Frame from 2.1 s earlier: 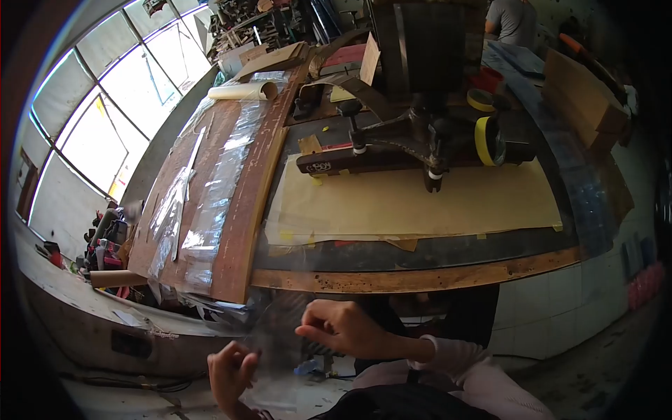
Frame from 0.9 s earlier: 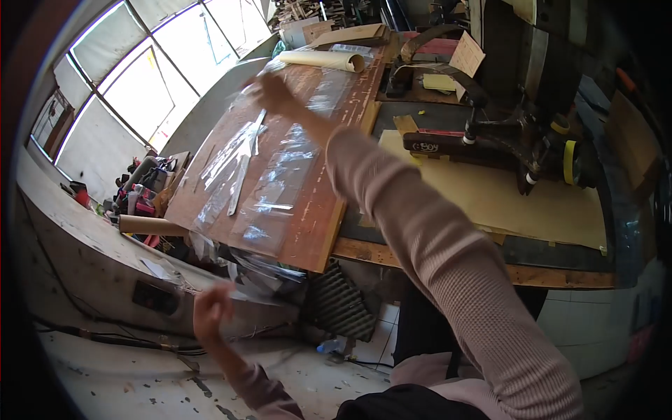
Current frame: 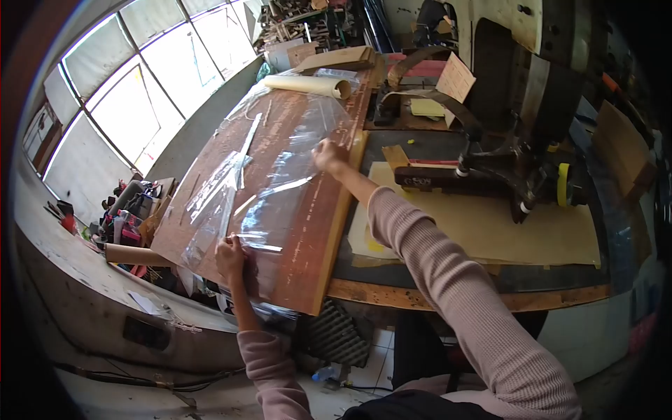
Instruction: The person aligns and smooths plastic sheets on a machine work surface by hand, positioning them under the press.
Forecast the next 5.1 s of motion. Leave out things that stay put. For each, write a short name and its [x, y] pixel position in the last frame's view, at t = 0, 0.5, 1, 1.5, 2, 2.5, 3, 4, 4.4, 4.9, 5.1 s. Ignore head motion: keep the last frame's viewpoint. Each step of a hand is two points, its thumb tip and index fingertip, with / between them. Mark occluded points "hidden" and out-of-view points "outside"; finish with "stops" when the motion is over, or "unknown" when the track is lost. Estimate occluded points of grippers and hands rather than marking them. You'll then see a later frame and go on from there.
long clear plastic sheet: [289, 197] [285, 192] [284, 182] [298, 166] stops
long clear plastic sheet: [614, 209] [614, 209] [614, 209] [614, 209] [614, 209] [614, 209] [614, 209] [614, 209] [634, 189] hidden [639, 263]
left hand: [233, 233]/[235, 243] [235, 233]/[235, 242] [257, 230]/[246, 226] [256, 241]/[251, 227] [465, 264]/[462, 244] [461, 263]/[458, 250] unknown
right hand: [310, 153]/[320, 147] [320, 113]/[326, 114] [317, 118]/[317, 109] [337, 296]/[329, 284] [620, 287]/[630, 293] [623, 287]/[627, 295] [620, 304]/[626, 309] [648, 227]/[640, 227] unknown

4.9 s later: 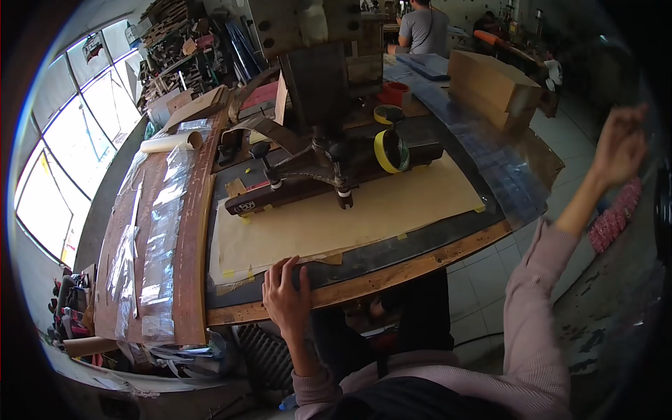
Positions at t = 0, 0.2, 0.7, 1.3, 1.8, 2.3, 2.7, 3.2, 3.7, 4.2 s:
long clear plastic sheet: [536, 142] [514, 186] [356, 355] [359, 335] [396, 287] [396, 262] [391, 247] [381, 244] [375, 238] [376, 236]
left hand: [302, 268]/[294, 259] [325, 279]/[314, 262] [339, 350]/[341, 333] [330, 338]/[334, 326] [382, 329]/[384, 307] [389, 271]/[370, 234] [384, 266]/[385, 241] [373, 262]/[374, 238] [373, 260]/[373, 240] [371, 258]/[376, 244]
right hand: [641, 151]/[642, 138] [584, 235]/[581, 226] [352, 351]/[348, 341] [376, 343]/[380, 337] [393, 262]/[396, 244] [382, 290]/[393, 256] [385, 272]/[397, 239] [373, 254]/[391, 221] [374, 244]/[382, 212] [375, 241]/[380, 210]

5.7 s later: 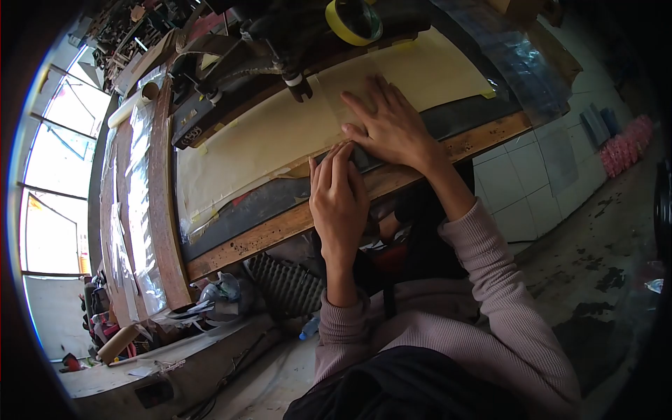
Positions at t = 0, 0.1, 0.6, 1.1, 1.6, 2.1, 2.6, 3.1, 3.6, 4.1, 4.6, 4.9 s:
right hand: [344, 127]/[347, 90] [343, 127]/[346, 90] [345, 124]/[346, 87] [346, 126]/[346, 87] [347, 128]/[347, 84] [346, 126]/[345, 84] [346, 127]/[345, 87] [355, 135]/[353, 95] [353, 134]/[350, 94] [350, 129]/[345, 90] stops

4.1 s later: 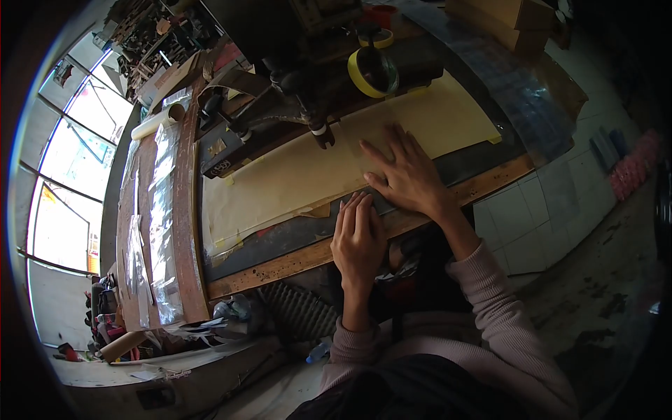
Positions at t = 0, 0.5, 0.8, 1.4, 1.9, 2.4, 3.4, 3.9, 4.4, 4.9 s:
right hand: [368, 174]/[364, 137] [365, 174]/[363, 138] [364, 173]/[362, 136] [363, 171]/[362, 136] [363, 172]/[362, 136] [365, 173]/[361, 134] [388, 202]/[386, 179] stops

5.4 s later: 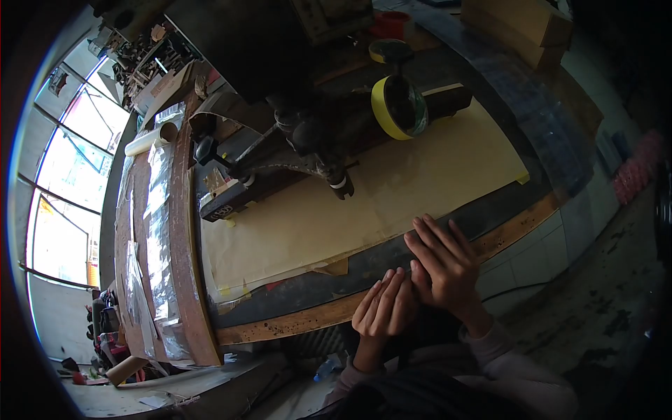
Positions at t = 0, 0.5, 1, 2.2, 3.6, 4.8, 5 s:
long clear plastic sheet: [399, 231] [400, 231] [398, 234] [402, 269] [403, 249] [396, 254] [396, 218]
left hand: [401, 287]/[404, 275] [401, 286]/[404, 276] [399, 285]/[400, 278] [403, 289]/[406, 275] [389, 263]/[391, 243] [424, 300]/[390, 257] [424, 259]/[387, 217]
right hand: [417, 260]/[411, 235] [416, 261]/[412, 236] [406, 274]/[414, 237] [436, 370]/[433, 322] [442, 241]/[428, 230] [434, 230]/[425, 222] [430, 195]/[425, 181]

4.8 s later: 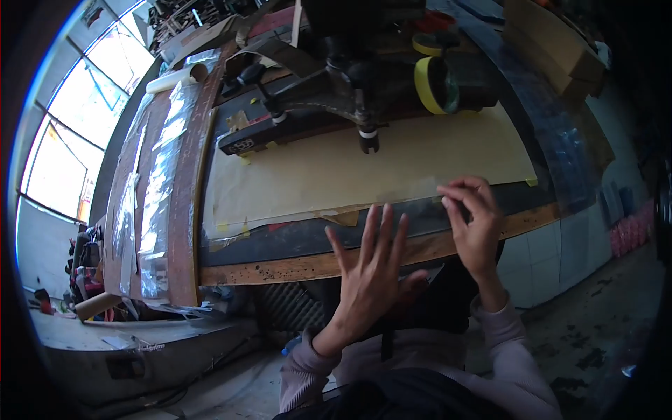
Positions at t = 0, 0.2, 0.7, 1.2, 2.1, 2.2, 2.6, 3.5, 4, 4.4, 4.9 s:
long clear plastic sheet: [407, 215] [413, 182] stops
left hand: [425, 270]/[402, 217] [433, 227]/[406, 179] [421, 219]/[401, 180] [419, 240]/[400, 211] [412, 235]/[398, 212] stops
right hand: [447, 199]/[442, 188] [448, 169]/[446, 155] [426, 200]/[433, 176] [425, 181]/[430, 158] [416, 157]/[418, 134] [416, 158]/[417, 135] [414, 156]/[420, 138] [414, 152]/[419, 138] stops

